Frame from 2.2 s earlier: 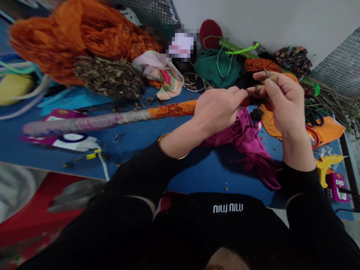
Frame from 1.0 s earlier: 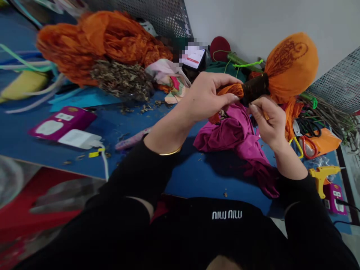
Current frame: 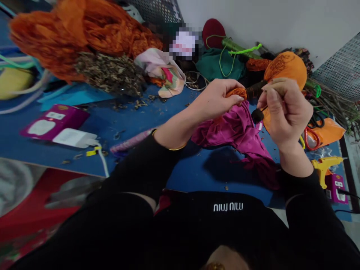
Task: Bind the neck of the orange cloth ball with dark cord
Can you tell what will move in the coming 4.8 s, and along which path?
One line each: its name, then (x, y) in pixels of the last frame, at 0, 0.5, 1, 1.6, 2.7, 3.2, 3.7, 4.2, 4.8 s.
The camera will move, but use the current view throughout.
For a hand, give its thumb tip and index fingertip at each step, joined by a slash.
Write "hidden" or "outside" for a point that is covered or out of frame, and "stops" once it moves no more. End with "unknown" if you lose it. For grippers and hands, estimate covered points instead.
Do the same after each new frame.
stick with orange cloth ball: (233, 94) (235, 97) (235, 99) (236, 103) (194, 114) (178, 103) (178, 107) (186, 112) (184, 112)
dark cord: (256, 93) (256, 97) (254, 98) (257, 102) (259, 96) (266, 89) (258, 86) stops
left hand: (241, 100)/(246, 97) (242, 104)/(246, 103) (245, 107)/(247, 107) (245, 110)/(246, 112) (245, 106)/(250, 98) (234, 103)/(241, 92) (236, 96)/(244, 86) (236, 99)/(245, 91) (237, 98)/(246, 89)
right hand: (267, 90)/(259, 108) (266, 91)/(257, 107) (273, 79)/(263, 92) (265, 80)/(257, 94) (262, 81)/(260, 96) (302, 73)/(300, 90) (340, 51)/(312, 56) (277, 77)/(302, 43) (269, 78)/(288, 45)

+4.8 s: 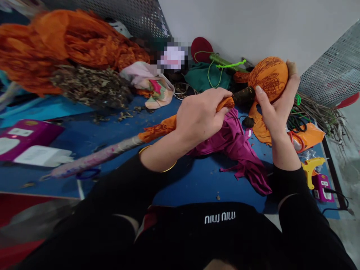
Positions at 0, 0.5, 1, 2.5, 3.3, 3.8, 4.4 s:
stick with orange cloth ball: (172, 123) (173, 123) (164, 115) (186, 134) (193, 137) stops
dark cord: (244, 97) (243, 98) (242, 92) (256, 117) (262, 129) stops
yellow glue gun: (311, 167) (311, 167) (311, 167) (342, 181) (285, 162) (285, 160) (282, 160)
left hand: (224, 107)/(233, 99) (223, 108)/(232, 100) (225, 99)/(225, 88) (236, 124)/(245, 113) (241, 135)/(252, 124) stops
right hand: (252, 89)/(266, 62) (266, 84)/(281, 58) (301, 137)/(303, 133) (325, 173)/(320, 167) (275, 163)/(279, 158) stops

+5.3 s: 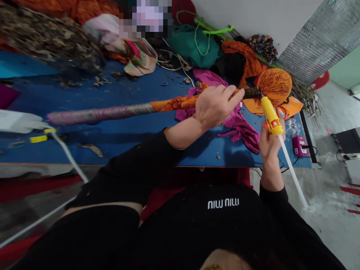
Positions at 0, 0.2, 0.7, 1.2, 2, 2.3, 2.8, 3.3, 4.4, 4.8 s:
stick with orange cloth ball: (188, 102) (189, 102) (190, 103) (190, 105) (185, 105) (183, 102) (179, 99) (184, 100) stops
dark cord: (253, 92) (251, 93) (251, 93) (252, 94) (245, 89) (239, 85) (235, 82) (239, 86) (243, 90) (242, 89)
yellow glue gun: (271, 116) (269, 116) (270, 117) (271, 118) (281, 121) (302, 119) (295, 120) (295, 123) stops
magenta cloth: (236, 123) (236, 123) (236, 123) (236, 123) (236, 123) (236, 123) (236, 123) (236, 124) (234, 112) (233, 113)
left hand: (236, 98)/(242, 90) (237, 98)/(242, 90) (232, 99)/(241, 89) (231, 101)/(241, 92) (229, 96)/(234, 90) (227, 92)/(229, 85) (222, 90)/(223, 82) (225, 93)/(228, 88) (227, 96)/(234, 90) (228, 96)/(234, 88)
right hand: (262, 121)/(265, 122) (260, 122)/(263, 122) (262, 123)/(265, 123) (263, 122)/(266, 124) (273, 125)/(273, 124) (295, 127)/(299, 122) (293, 126)/(296, 121) (260, 136)/(259, 138) (255, 98)/(252, 86) (250, 96)/(245, 85)

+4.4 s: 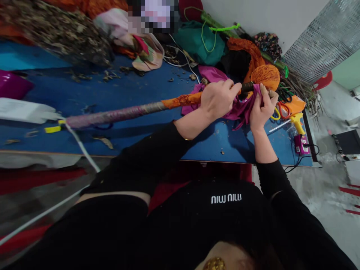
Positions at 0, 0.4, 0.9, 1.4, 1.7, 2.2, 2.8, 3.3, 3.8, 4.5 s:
stick with orange cloth ball: (191, 98) (192, 98) (190, 98) (193, 100) (188, 97) (226, 63) (225, 52) (226, 57) (226, 68) (185, 84)
dark cord: (247, 88) (246, 87) (243, 82) (246, 91) (242, 80) (256, 62) (260, 40) (265, 45) (265, 62) (262, 80)
magenta cloth: (239, 109) (237, 110) (237, 109) (237, 110) (235, 109) (224, 100) stops
left hand: (232, 94)/(239, 87) (233, 94)/(239, 86) (230, 88)/(234, 84) (235, 97)/(240, 93) (229, 88)/(233, 81) (235, 74)/(242, 63) (235, 63)/(240, 46) (234, 64)/(236, 58) (234, 76)/(235, 72) (238, 87)/(238, 84)
right hand: (259, 95)/(256, 84) (254, 93)/(249, 83) (258, 99)/(254, 90) (253, 95)/(249, 88) (259, 100)/(257, 93) (233, 84)/(235, 79) (272, 54)/(252, 83) (258, 68)/(242, 94) (280, 70)/(262, 84) (273, 53)/(256, 76)

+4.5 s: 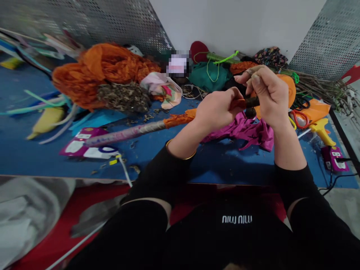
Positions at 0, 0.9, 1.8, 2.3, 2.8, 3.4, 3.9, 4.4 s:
stick with orange cloth ball: (190, 115) (192, 116) (221, 97) (211, 79) (197, 94) (183, 108) (183, 111) (187, 112)
dark cord: (252, 100) (253, 99) (244, 80) (238, 68) (245, 74) (231, 69) (241, 89) (247, 95)
left hand: (239, 107)/(240, 102) (241, 107)/(243, 101) (231, 104)/(236, 98) (223, 85)/(227, 75) unknown
right hand: (252, 73)/(248, 96) (251, 67)/(243, 89) unknown

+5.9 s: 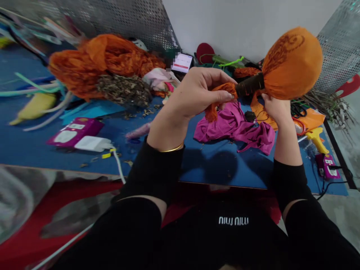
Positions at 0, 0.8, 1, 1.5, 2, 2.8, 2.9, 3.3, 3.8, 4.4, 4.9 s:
stick with orange cloth ball: (222, 90) (231, 91) (232, 93) (233, 91) (227, 100) (229, 99) (229, 99) (226, 103) (226, 100) stops
dark cord: (250, 86) (254, 84) (255, 87) (257, 82) (258, 87) (249, 91) (248, 91) (245, 93) (246, 92) (245, 93) (243, 92)
left hand: (236, 98)/(236, 89) (240, 95)/(242, 83) (240, 98)/(243, 89) (238, 96)/(240, 86) (225, 96)/(231, 101) (244, 105)/(237, 104) (239, 109)/(234, 106) (223, 111)/(223, 111) (231, 111)/(221, 109) (231, 108)/(226, 106) (225, 106)/(223, 105)
right hand: (257, 92)/(258, 98) (260, 86)/(243, 95) (266, 83)/(249, 99) (256, 81)/(253, 86) (249, 82)/(245, 86) (238, 88)/(238, 91) (237, 87)/(238, 91) (235, 89)/(235, 93) stops

